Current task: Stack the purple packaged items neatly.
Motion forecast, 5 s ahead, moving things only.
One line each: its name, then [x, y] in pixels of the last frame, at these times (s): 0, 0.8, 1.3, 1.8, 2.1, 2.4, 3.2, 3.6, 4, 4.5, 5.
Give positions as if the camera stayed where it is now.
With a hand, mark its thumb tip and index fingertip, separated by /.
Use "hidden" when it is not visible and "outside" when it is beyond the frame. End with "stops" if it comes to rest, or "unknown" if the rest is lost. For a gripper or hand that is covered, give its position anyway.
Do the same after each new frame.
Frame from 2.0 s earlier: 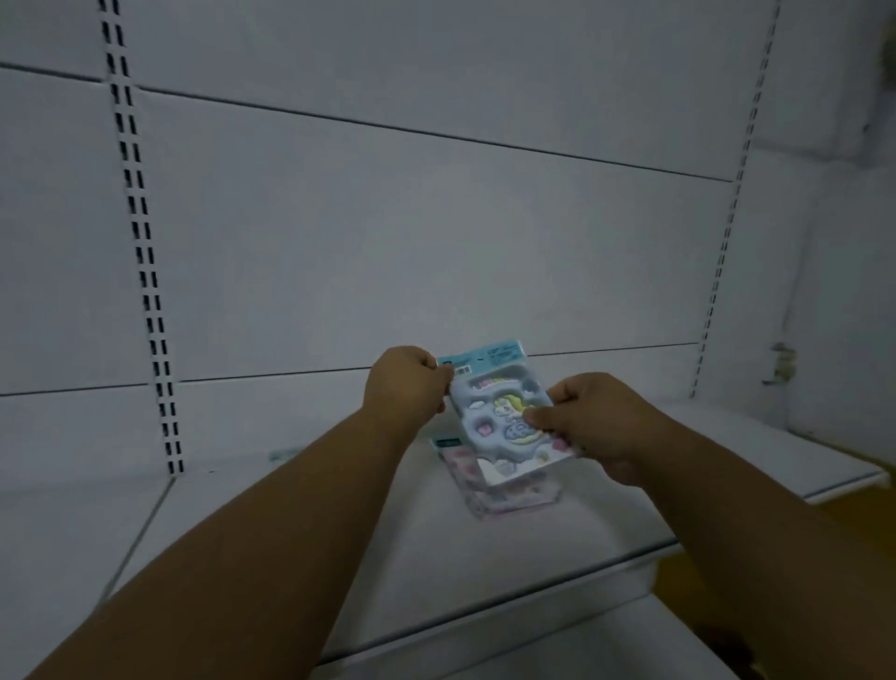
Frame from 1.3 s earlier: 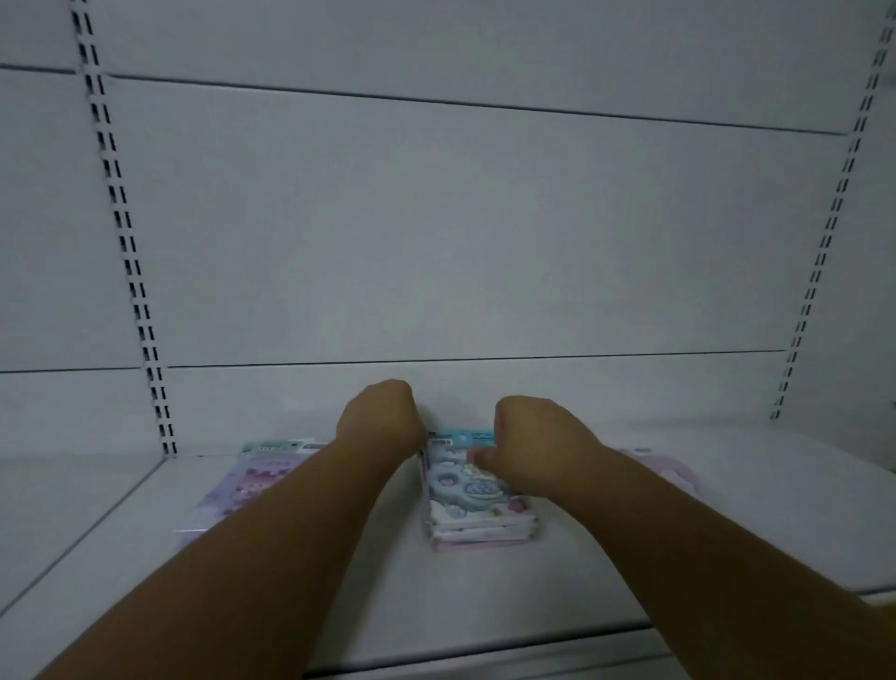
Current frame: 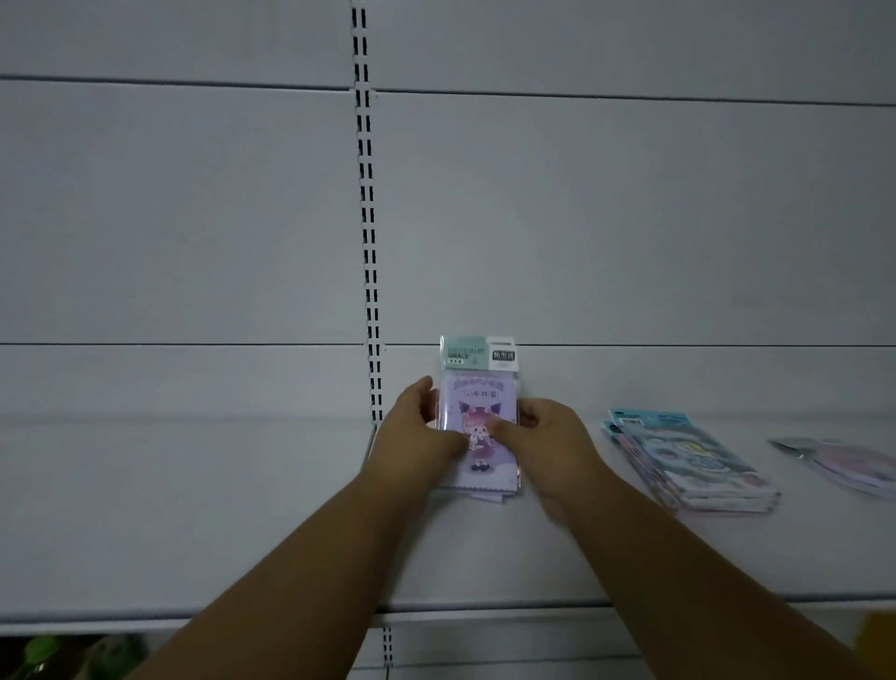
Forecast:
stack of purple cartoon packets: [479, 419] [489, 443] [494, 435] [491, 434] [490, 430] [489, 437] [488, 459] stops
left hand: [465, 445]/[447, 385] [461, 400]/[472, 375] [472, 413]/[480, 395] [466, 459]/[474, 433] [463, 455]/[467, 440] [462, 434]/[457, 460] [465, 498]/[437, 498] [462, 493]/[438, 501] [460, 493]/[440, 498] [458, 485]/[428, 503] [459, 472]/[430, 505]
right hand: [483, 416]/[491, 407] [495, 422]/[487, 407] [500, 457]/[493, 423] [500, 460]/[503, 425] [500, 452]/[506, 425] [495, 433]/[506, 450] [520, 499]/[540, 507] [522, 490]/[540, 502] [523, 491]/[541, 502] [525, 486]/[544, 504] [528, 478]/[545, 498]

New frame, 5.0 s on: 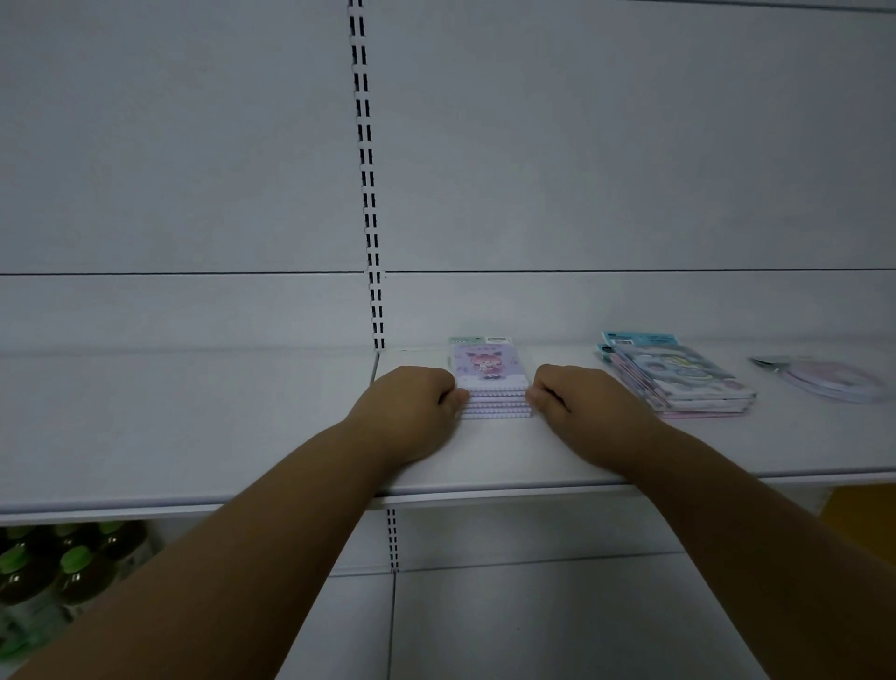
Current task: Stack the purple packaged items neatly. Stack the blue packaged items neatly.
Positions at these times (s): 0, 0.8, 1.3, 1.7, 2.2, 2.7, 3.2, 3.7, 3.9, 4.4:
stack of blue cartoon packets: [676, 374] [676, 374] [676, 374] [676, 374] [676, 374] [676, 374] [676, 374] [687, 370] [675, 374] [690, 340]
left hand: [464, 384]/[437, 412] [447, 357]/[442, 382] [452, 365]/[447, 385] [459, 368]/[450, 386] [474, 384]/[447, 395] [462, 389]/[444, 403] [488, 357]/[471, 364] [675, 352]/[640, 348] [667, 369]/[643, 361] [680, 354]/[662, 316]
right hand: [528, 387]/[543, 405] [517, 352]/[527, 379] [521, 350]/[526, 373] [525, 360]/[529, 369] [527, 371]/[546, 397] [529, 392]/[539, 402] [572, 365]/[578, 370] [706, 343]/[721, 356] [684, 357]/[695, 374] [700, 333]/[714, 309]

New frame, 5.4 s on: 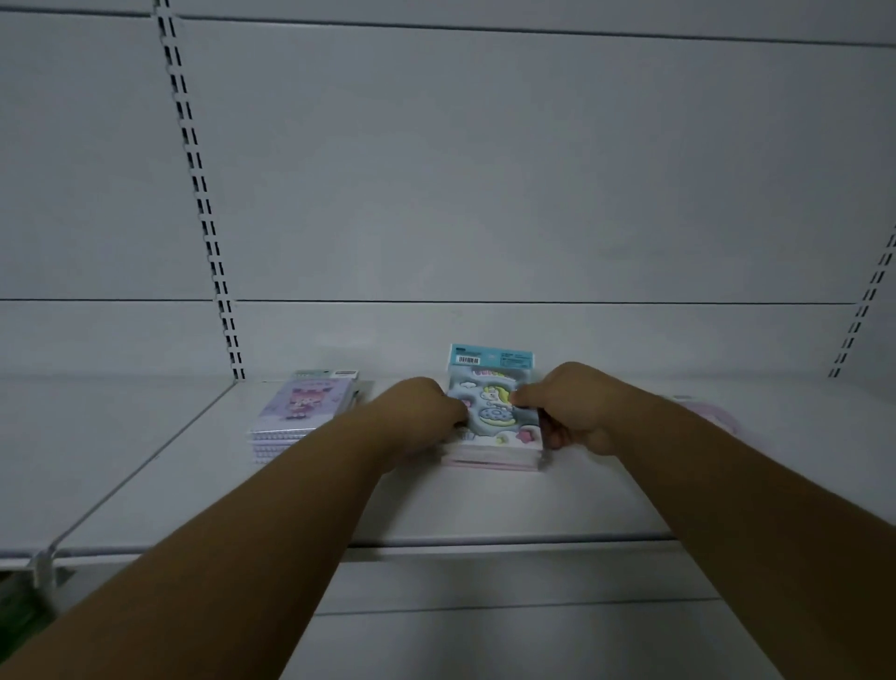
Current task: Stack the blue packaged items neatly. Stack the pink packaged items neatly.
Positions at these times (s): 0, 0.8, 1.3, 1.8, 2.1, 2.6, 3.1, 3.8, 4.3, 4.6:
stack of round pink packets: [707, 414] [707, 414] [707, 414] [707, 414] [707, 414] [707, 414] [707, 414] [692, 422] [672, 429] [680, 430]
left hand: [463, 405]/[449, 416] [455, 437]/[431, 452] [445, 439]/[427, 450] [446, 443]/[425, 454] [434, 426]/[422, 442] [433, 428]/[423, 441] [443, 422]/[430, 422] [704, 433]/[645, 401] [669, 441]/[644, 412] [665, 442]/[649, 429]
right hand: [508, 398]/[519, 408] [521, 438]/[557, 457] [523, 449]/[555, 461] [524, 450]/[545, 458] [531, 439]/[549, 451] [532, 437]/[547, 451] [561, 428]/[580, 445] [723, 403]/[734, 413] [698, 421]/[703, 417] [731, 455]/[726, 437]

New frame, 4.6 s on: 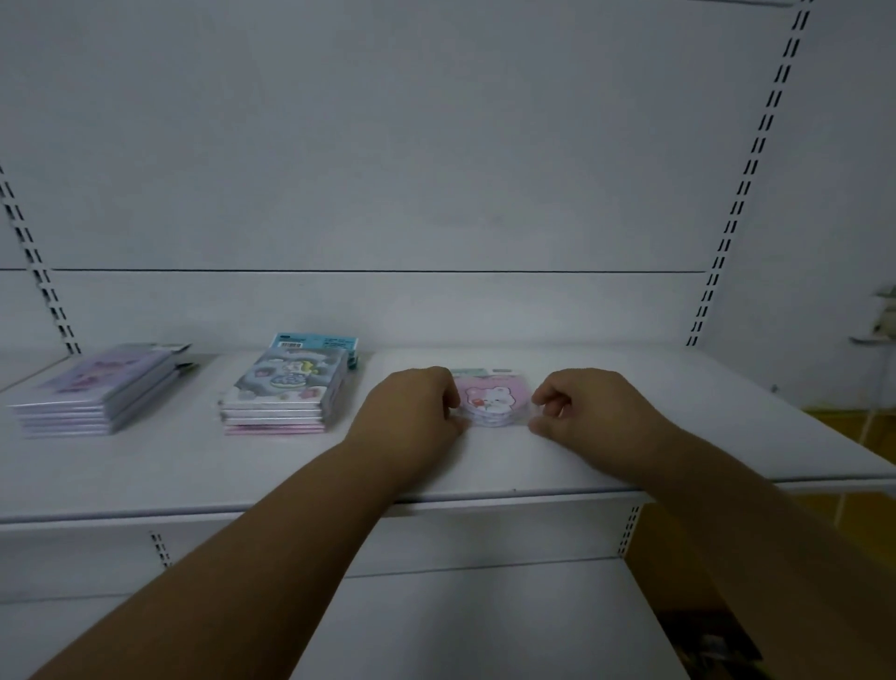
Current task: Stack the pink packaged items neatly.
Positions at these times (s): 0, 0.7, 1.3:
stack of round pink packets: [491, 397] [494, 404] [473, 405]
left hand: [465, 408]/[455, 396] [466, 420]/[454, 417] [439, 424]/[423, 411]
right hand: [529, 420]/[534, 403] [533, 417]/[534, 415] [471, 400]/[478, 379]

